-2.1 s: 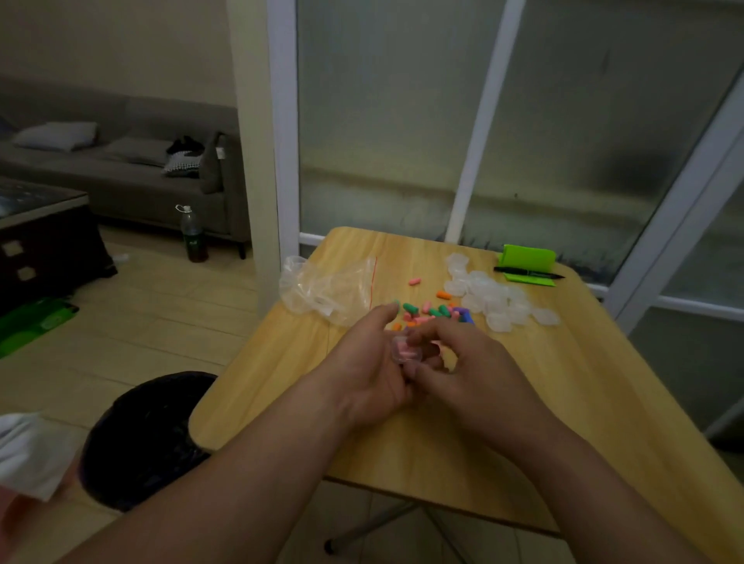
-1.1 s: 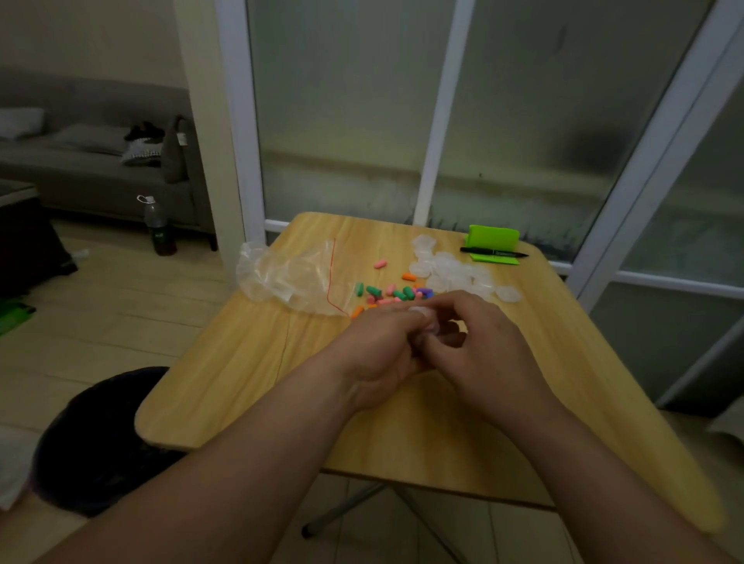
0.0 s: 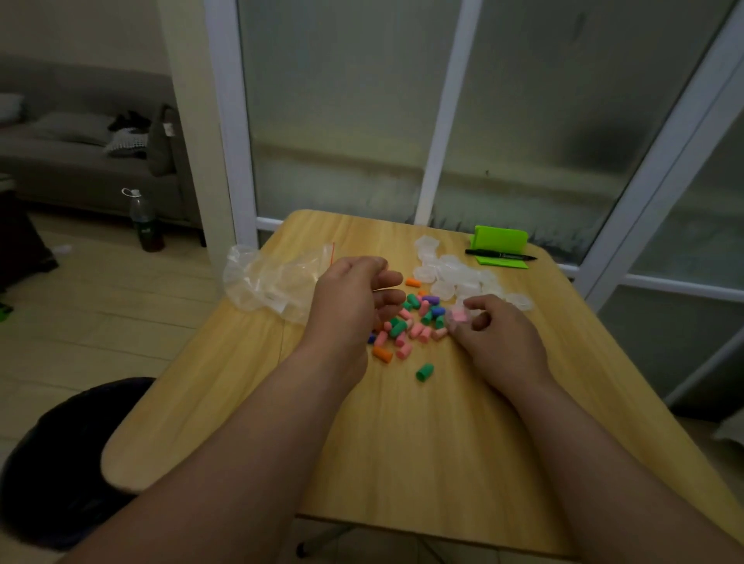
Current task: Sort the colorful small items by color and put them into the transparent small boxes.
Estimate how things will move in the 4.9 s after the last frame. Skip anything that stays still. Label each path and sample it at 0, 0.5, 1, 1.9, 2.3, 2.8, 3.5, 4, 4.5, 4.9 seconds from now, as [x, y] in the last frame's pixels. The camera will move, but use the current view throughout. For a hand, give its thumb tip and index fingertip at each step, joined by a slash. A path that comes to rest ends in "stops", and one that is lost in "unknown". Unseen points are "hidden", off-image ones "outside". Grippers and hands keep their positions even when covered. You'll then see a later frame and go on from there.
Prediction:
small clear plastic box: [521, 301] [516, 301] [512, 301] [473, 340] [446, 339] [431, 347] [428, 377] [358, 334] [368, 348] [380, 357]
green foam earplug: [425, 372] [425, 372] [425, 372] [425, 372] [425, 372] [425, 372] [425, 372] [425, 372] [421, 373] [421, 321]
left hand: [378, 265]/[387, 266] [383, 263]/[391, 264] [386, 266]/[400, 264] [475, 331]/[474, 310] [445, 336]/[449, 320] [433, 341]/[434, 327] [438, 399]/[464, 370] [347, 282]/[390, 313] [359, 303]/[403, 329] [373, 308]/[413, 332]
right hand: [448, 316]/[464, 303] [494, 308]/[503, 294] [513, 306]/[517, 289] [468, 324]/[466, 323] [442, 331]/[443, 334] [432, 335]/[434, 337] [419, 318]/[408, 328] [471, 316]/[458, 317] [422, 372]/[423, 367] [426, 322]/[425, 321]

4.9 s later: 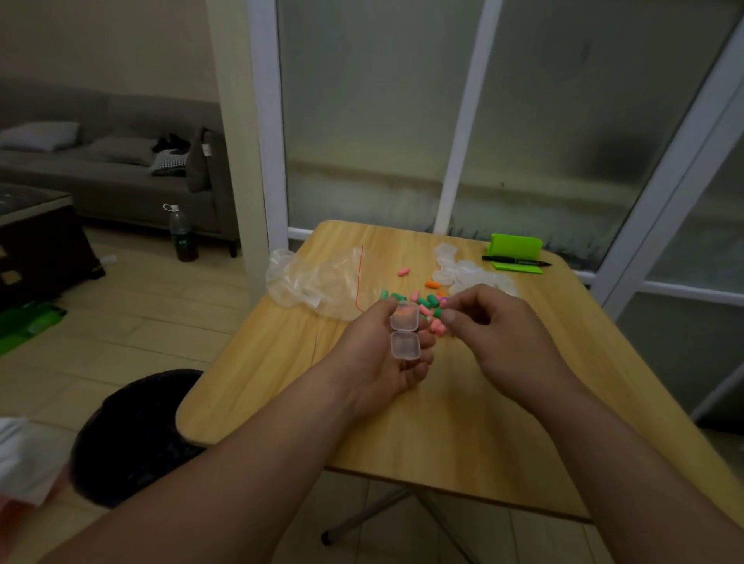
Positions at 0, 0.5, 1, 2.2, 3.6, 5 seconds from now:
small clear plastic box: [405, 337] [397, 331] [385, 326] [386, 317] [424, 334] [400, 333]
green foam earplug: [439, 313] [395, 343] [388, 340] [391, 329] [425, 349] [400, 346]
green foam earplug: hidden hidden [450, 319] [446, 317] [422, 337] [400, 337]
left hand: [398, 301]/[432, 323] [386, 297]/[426, 313] [375, 292]/[412, 311] [374, 282]/[411, 301] [415, 296]/[447, 312] [398, 303]/[432, 314]
right hand: [444, 313]/[443, 312] [399, 343]/[403, 345] [491, 310]/[482, 306] [457, 313]/[465, 321] [434, 338]/[426, 328] [413, 306]/[403, 288]

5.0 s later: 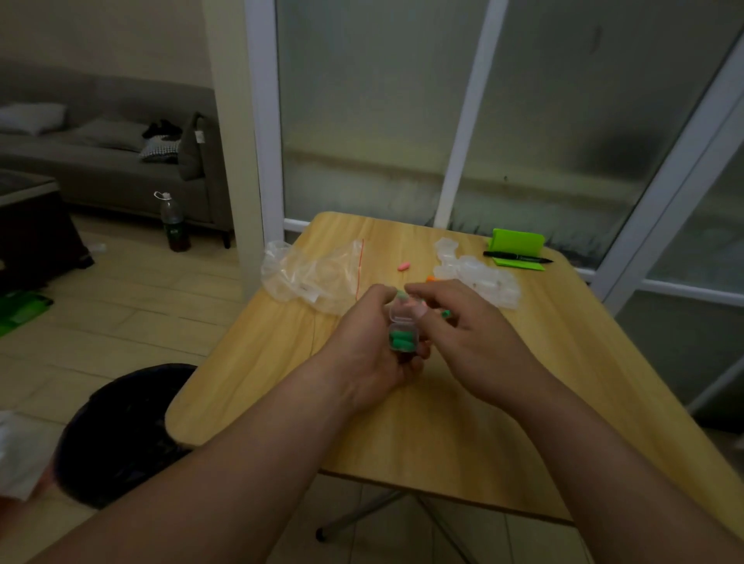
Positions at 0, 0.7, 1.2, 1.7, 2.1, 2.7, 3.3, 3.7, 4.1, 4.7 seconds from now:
small clear plastic box: [403, 331] [427, 337] [497, 323] [507, 318] [504, 317] stops
small clear plastic box: hidden hidden hidden [511, 290] [511, 290] [507, 285] [503, 278] [471, 307] [468, 318] [465, 329]
left hand: [401, 299]/[435, 312] [434, 333]/[452, 317] [468, 312]/[479, 313] [427, 278]/[432, 275] [430, 280]/[440, 280] [430, 277]/[441, 276] [450, 302]/[452, 298] [478, 311]/[473, 298] [450, 320]/[461, 315] [473, 333]/[475, 314]
right hand: [417, 303]/[406, 284] [425, 353]/[435, 293] [489, 338]/[490, 310] [502, 328]/[506, 304] [502, 327]/[508, 299] [491, 285]/[501, 274] [512, 269]/[512, 272] [479, 301]/[461, 308] [466, 316]/[467, 297] [473, 320]/[471, 322]

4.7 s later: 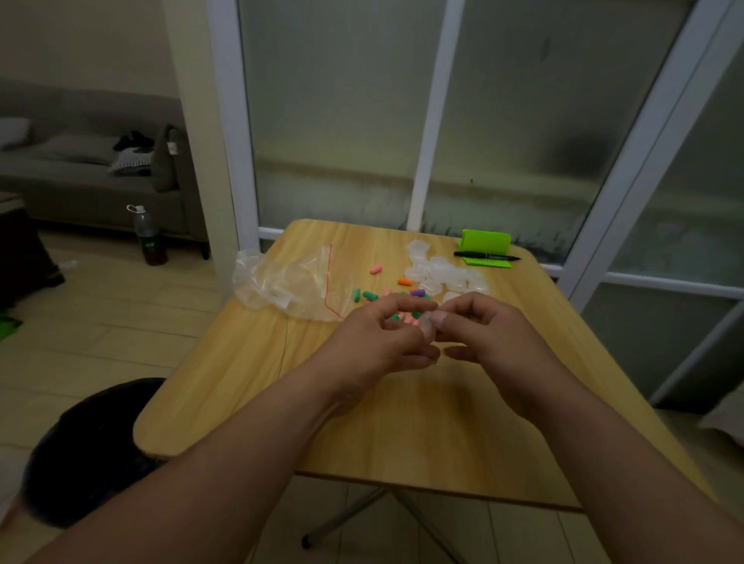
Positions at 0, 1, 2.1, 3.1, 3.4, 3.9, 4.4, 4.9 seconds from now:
small clear plastic box: [428, 326] [425, 324] [358, 333] [386, 337] [386, 333] [376, 330] [353, 330] [351, 325]
pink foam earplug: hidden hidden hidden [423, 307] [385, 336] [378, 340] [355, 341] [353, 337]
left hand: [435, 329]/[437, 311] [407, 329]/[416, 311] [350, 301]/[378, 320] [385, 304]/[411, 321] [381, 298]/[412, 309] [366, 295]/[410, 309] [345, 297]/[376, 309] [343, 293]/[371, 305]
right hand: [435, 317]/[434, 319] [447, 317]/[438, 313] [423, 324]/[425, 313] [421, 309]/[427, 306] [386, 341]/[389, 331] [376, 343]/[376, 331] [433, 324]/[422, 316] [404, 322]/[403, 318]

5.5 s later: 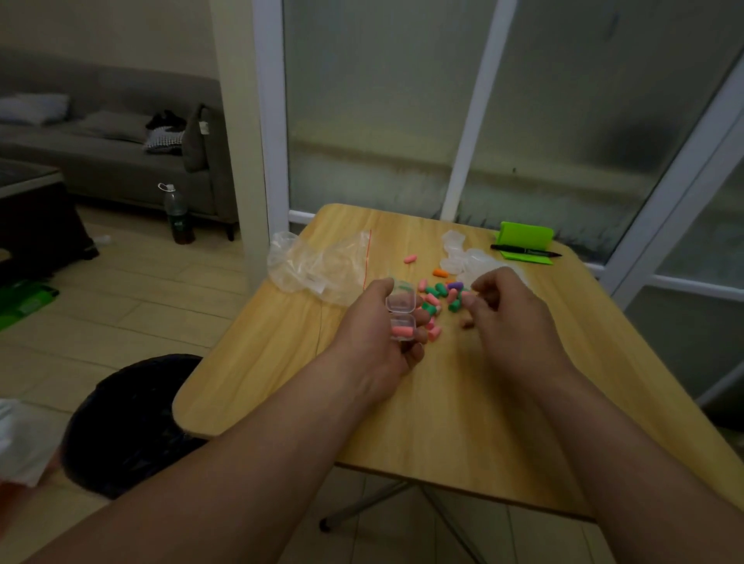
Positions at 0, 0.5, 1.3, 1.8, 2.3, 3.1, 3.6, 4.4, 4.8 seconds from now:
small clear plastic box: [402, 319] [425, 326] [423, 324] [423, 329] [450, 332] [528, 334] [538, 316] stops
pink foam earplug: [402, 330] [424, 338] [422, 336] hidden hidden hidden hidden hidden hidden
pink foam earplug: [467, 295] [451, 307] [421, 327] hidden hidden hidden hidden hidden hidden
left hand: [396, 286]/[425, 300] [419, 290]/[450, 306] [414, 283]/[452, 301] [416, 277]/[454, 305] [459, 328]/[474, 323] [512, 334]/[516, 332] [468, 304]/[477, 306] [404, 247]/[439, 266] [408, 247]/[443, 265]
right hand: [467, 292]/[473, 292] [424, 318]/[424, 310] [444, 297]/[432, 282] [416, 342]/[417, 317] [450, 350]/[463, 293] [521, 337]/[526, 313] [528, 317]/[539, 300] [496, 283]/[495, 279] [487, 290]/[491, 295]

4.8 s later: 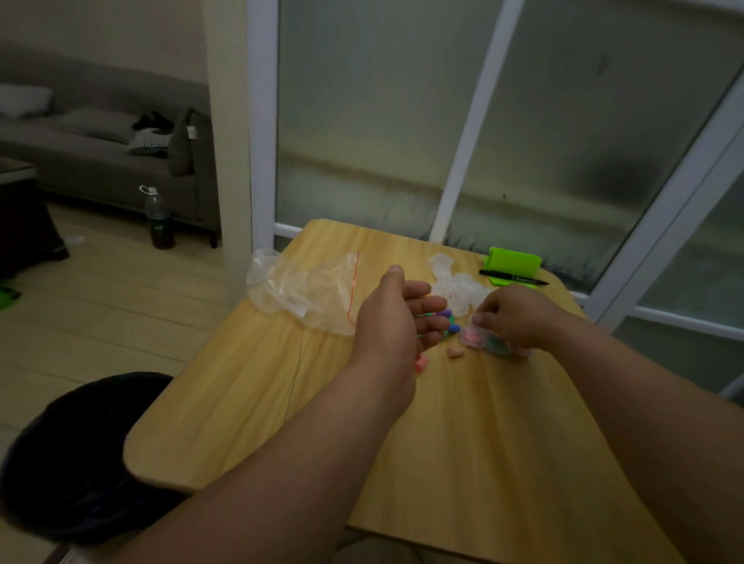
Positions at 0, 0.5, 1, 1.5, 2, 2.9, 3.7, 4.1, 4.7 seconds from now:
small clear plastic box: [478, 320] [495, 282] [468, 348] [480, 371] [466, 380] [424, 387] [358, 357] [375, 359] [390, 358]
pink foam earplug: hidden hidden hidden hidden hidden hidden [417, 352] [406, 357] [384, 367]
left hand: [396, 274]/[433, 293] [437, 300]/[442, 306] [459, 342]/[461, 331] [476, 376]/[479, 347] [459, 386]/[466, 361] [436, 409]/[454, 372] [351, 320]/[385, 341] [368, 321]/[403, 338] [384, 324]/[420, 335]
right hand: [475, 317]/[479, 323] [488, 285]/[492, 278] [460, 341]/[456, 340] [468, 355]/[463, 368] [452, 363]/[451, 378] [428, 357]/[418, 366] [416, 356]/[428, 362] [439, 357]/[442, 351] [384, 369]/[393, 366]

